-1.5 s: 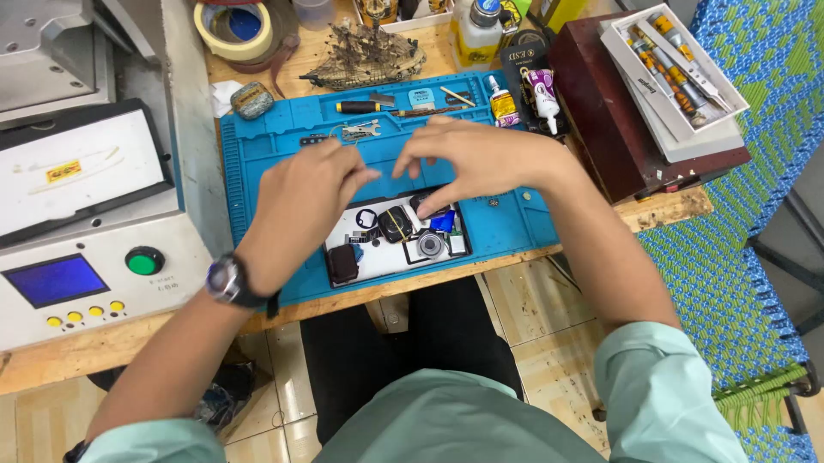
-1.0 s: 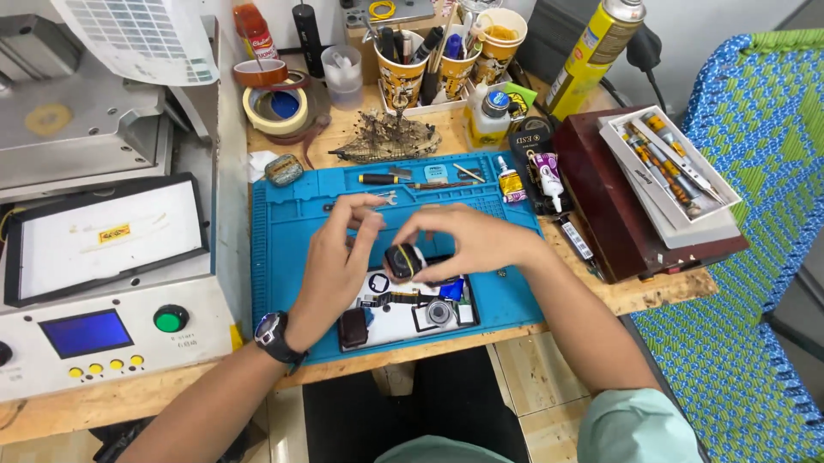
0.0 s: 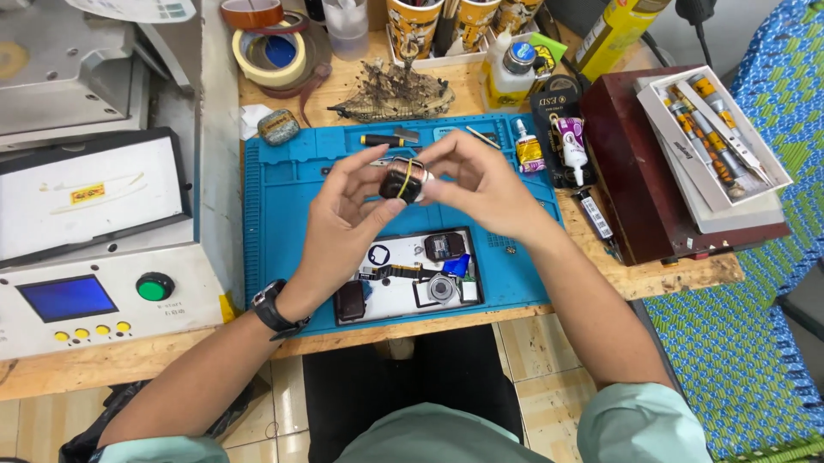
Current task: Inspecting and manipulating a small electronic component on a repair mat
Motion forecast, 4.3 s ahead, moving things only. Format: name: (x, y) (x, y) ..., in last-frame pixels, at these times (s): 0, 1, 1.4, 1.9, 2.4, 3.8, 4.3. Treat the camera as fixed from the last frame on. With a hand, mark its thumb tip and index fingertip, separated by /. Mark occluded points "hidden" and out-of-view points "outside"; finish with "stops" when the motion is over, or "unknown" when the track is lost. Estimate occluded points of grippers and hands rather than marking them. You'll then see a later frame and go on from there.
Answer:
smartwatch body bundled with a white piece by a yellow rubber band: (406, 180) (403, 197) (405, 201) (405, 202) (408, 200) (385, 174) (388, 185)
tiny round metal disc: (510, 250) (510, 250) (507, 251) (551, 247) (558, 248) (558, 248) hidden
left hand: (402, 202)/(380, 146) (420, 223)/(401, 175) (422, 228)/(405, 180) (422, 229)/(406, 180) (424, 227)/(408, 178) (398, 204)/(369, 144) (397, 213)/(375, 159)
right hand: (423, 186)/(415, 155) (523, 255)/(529, 243) (504, 250)/(509, 247) (552, 243)/(555, 239) (571, 249)/(570, 242) (399, 201)/(392, 138) (404, 208)/(395, 153)

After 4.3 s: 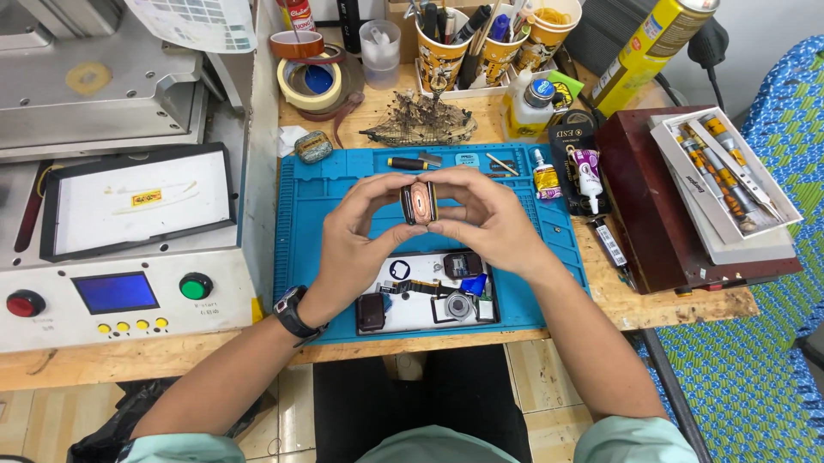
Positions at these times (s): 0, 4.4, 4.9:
smartwatch body bundled with a white piece by a yellow rubber band: (418, 203) (398, 208) (378, 201)
left hand: (426, 229)/(409, 180) (394, 205)/(399, 190) (372, 204)/(379, 183)

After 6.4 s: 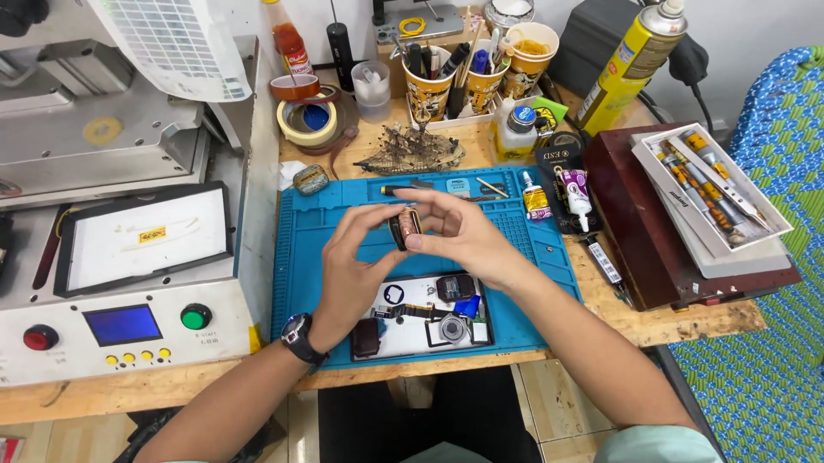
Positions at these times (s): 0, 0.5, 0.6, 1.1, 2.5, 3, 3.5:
smartwatch body bundled with a white piece by a yellow rubber band: (407, 228) (416, 226) (414, 223) (411, 231) (395, 242) (398, 241) (397, 235)
left hand: (417, 249)/(398, 206) (410, 237)/(404, 203) (407, 237)/(405, 203) (427, 247)/(406, 214) (410, 257)/(398, 217) (408, 259)/(397, 217) (416, 258)/(384, 197)
right hand: (406, 242)/(402, 189) (418, 235)/(419, 197) (418, 233)/(414, 200) (411, 234)/(404, 197) (399, 239)/(402, 215) (395, 249)/(392, 208) (418, 222)/(404, 196)

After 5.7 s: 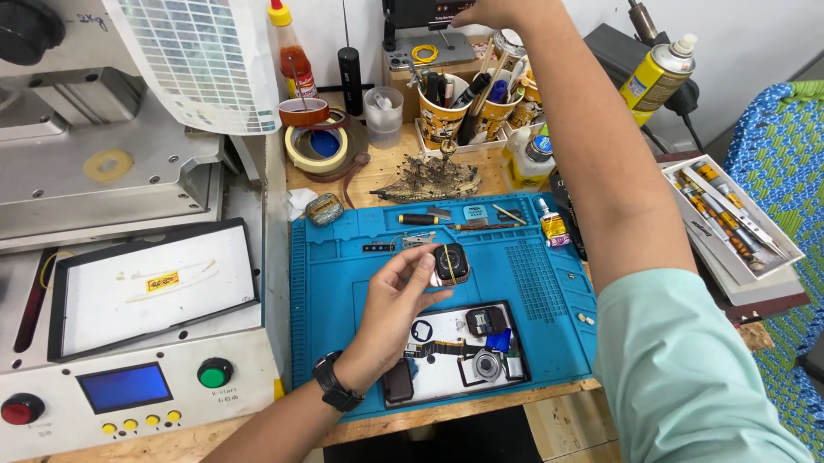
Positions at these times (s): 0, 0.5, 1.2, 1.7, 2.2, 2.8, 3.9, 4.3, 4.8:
smartwatch body bundled with a white piece by a yellow rubber band: (448, 265) (443, 263) (442, 265) (460, 275) (466, 281) (462, 278) (455, 287) stops
left hand: (429, 256)/(439, 240) (424, 254)/(434, 238) (421, 260)/(416, 245) (444, 272)/(424, 254) (447, 274)/(448, 268) (447, 267)/(454, 249) (435, 267)/(443, 266) (437, 266)/(446, 269) (428, 264)/(436, 274)

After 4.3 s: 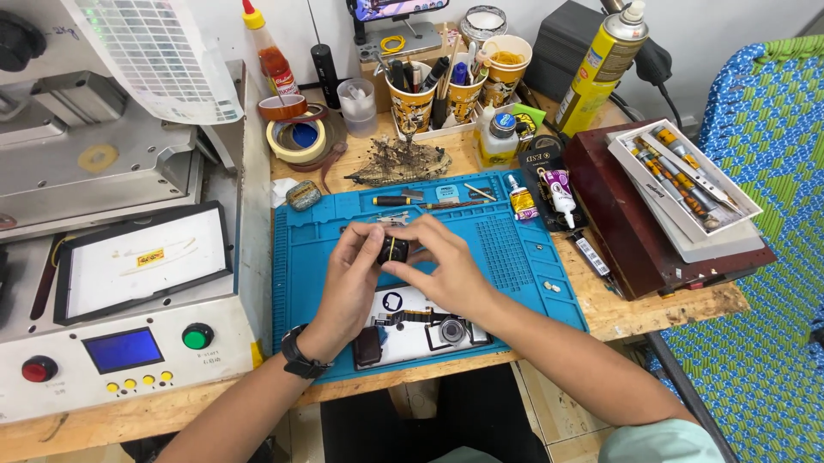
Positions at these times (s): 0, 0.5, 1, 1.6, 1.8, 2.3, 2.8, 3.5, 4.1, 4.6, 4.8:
smartwatch body bundled with a white piece by a yellow rubber band: (394, 250) (391, 251) (394, 240) (391, 247) (392, 244) (396, 240) (396, 239) (400, 234) (393, 249) (388, 255) (394, 240)
left hand: (376, 229)/(388, 233) (370, 229)/(381, 239) (371, 228)/(385, 236) (373, 230)/(387, 231) (375, 229)/(385, 228) (380, 231)/(392, 212) (378, 229)/(392, 220) (383, 230)/(394, 210) (374, 231)/(387, 229) (371, 229)/(383, 239) (373, 228)/(384, 230)
right hand: (387, 264)/(388, 227) (385, 265)/(387, 229) (390, 256)/(393, 222) (387, 263)/(390, 227) (387, 261)/(391, 226) (390, 255)/(393, 221) (390, 256)/(395, 221) (394, 248)/(398, 216) (389, 264)/(391, 229) (383, 268)/(382, 233) (389, 258)/(393, 225)

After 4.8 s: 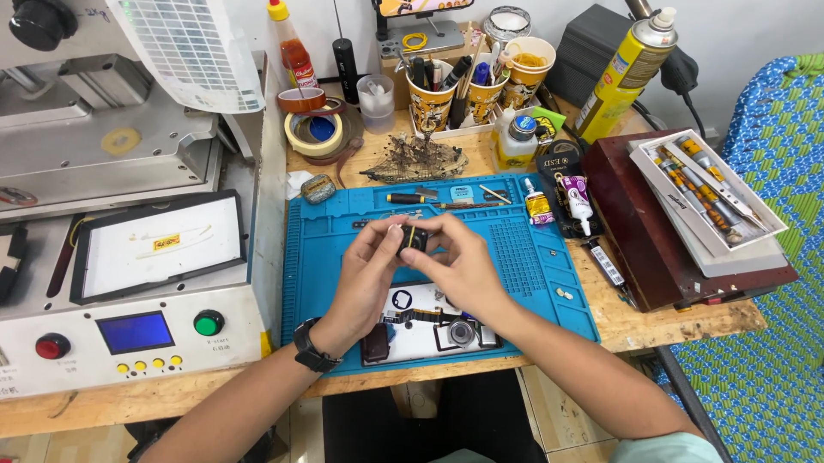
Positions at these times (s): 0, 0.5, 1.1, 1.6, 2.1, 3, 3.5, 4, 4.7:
left hand: (391, 226)/(401, 229) (392, 226)/(404, 221) (389, 229)/(399, 231) (388, 228)/(399, 234) (399, 231)/(406, 204) (393, 230)/(404, 212) (395, 232)/(406, 216) (397, 231)/(406, 208) (392, 232)/(404, 222)

